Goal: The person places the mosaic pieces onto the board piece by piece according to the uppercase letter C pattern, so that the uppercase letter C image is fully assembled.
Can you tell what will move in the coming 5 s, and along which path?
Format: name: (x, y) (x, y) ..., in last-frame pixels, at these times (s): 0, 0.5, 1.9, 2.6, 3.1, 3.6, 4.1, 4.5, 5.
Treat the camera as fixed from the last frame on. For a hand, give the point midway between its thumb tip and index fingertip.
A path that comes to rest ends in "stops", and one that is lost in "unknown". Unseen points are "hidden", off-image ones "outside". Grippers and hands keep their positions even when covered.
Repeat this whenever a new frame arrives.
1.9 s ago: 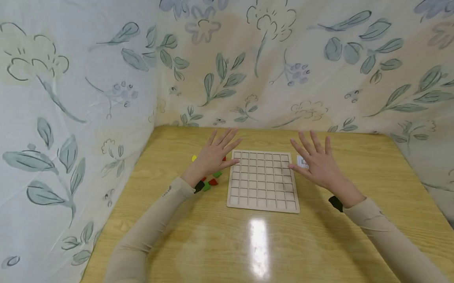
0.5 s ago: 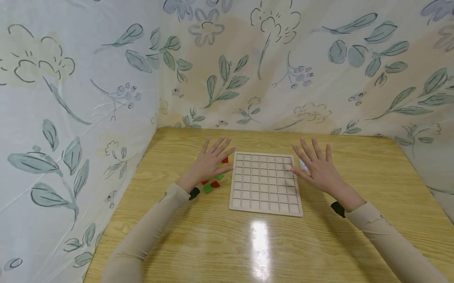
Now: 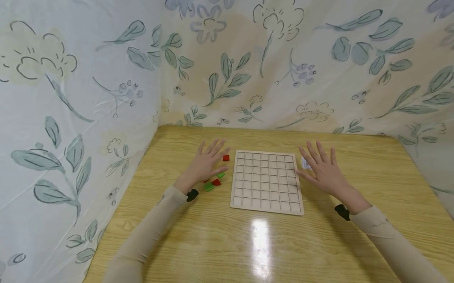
yellow quarter-circle tile: (198, 157) (198, 157) (198, 157) (198, 157) (200, 157) (201, 156) (207, 153) (216, 152) (229, 156)
left hand: (231, 158) (220, 161) (200, 158) (199, 158) (201, 158) (201, 158) (208, 156) (217, 154) (230, 158)
right hand: (302, 161) (303, 171) (301, 185) unknown

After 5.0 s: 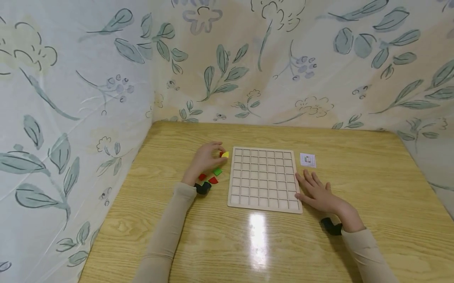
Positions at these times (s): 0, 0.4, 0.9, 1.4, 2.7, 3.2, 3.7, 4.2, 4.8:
yellow quarter-circle tile: (226, 155) (235, 156) (245, 157) (253, 158) stops
left hand: (227, 156) (236, 158) (248, 159) (254, 159) (253, 159) (243, 156) (229, 154) (221, 155) (222, 156)

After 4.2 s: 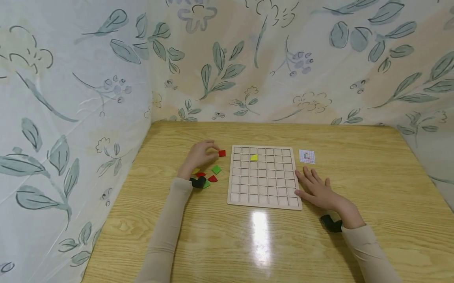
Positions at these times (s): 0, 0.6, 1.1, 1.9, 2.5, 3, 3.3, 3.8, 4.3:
red square tile: (222, 153) (222, 153) (223, 153) (223, 153) (230, 152) (240, 154) (246, 156) (255, 158) (259, 159)
left hand: (220, 153) (221, 154) (221, 154) (221, 154) (228, 154) (238, 156) (245, 158) (253, 159) (258, 159)

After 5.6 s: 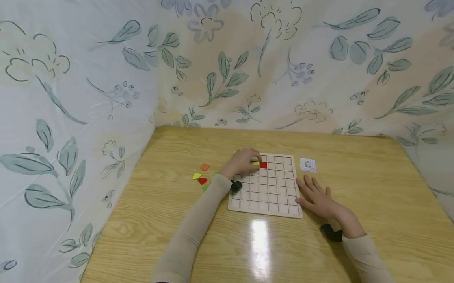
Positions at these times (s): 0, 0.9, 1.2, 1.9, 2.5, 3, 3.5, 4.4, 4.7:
left hand: (262, 165) (253, 162) (245, 163) (227, 168) (209, 172) (199, 174) (198, 176) (198, 176) (202, 175)

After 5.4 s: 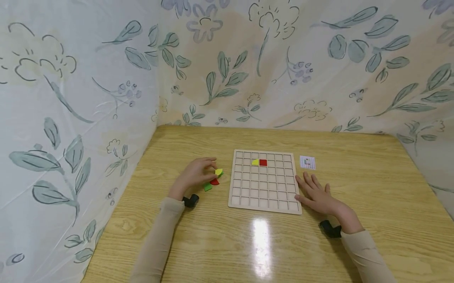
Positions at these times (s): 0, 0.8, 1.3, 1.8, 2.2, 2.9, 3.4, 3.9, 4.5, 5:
yellow quarter-circle tile: (219, 171) (239, 168) (250, 166) (260, 162) (264, 161) (266, 162) (266, 162) (268, 163) stops
left hand: (218, 174) (239, 171) (250, 168) (260, 164) (265, 163) (267, 164) (268, 163) (270, 163) stops

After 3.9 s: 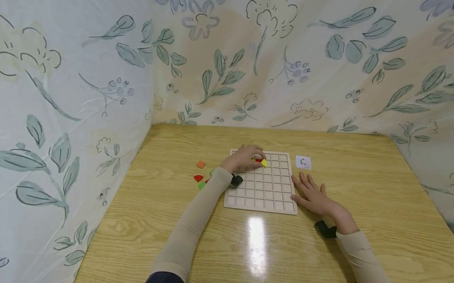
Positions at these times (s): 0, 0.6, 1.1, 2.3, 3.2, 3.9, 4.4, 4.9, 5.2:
left hand: (266, 163) (268, 163) (268, 164) (252, 160) (228, 161) (216, 168) (215, 170) stops

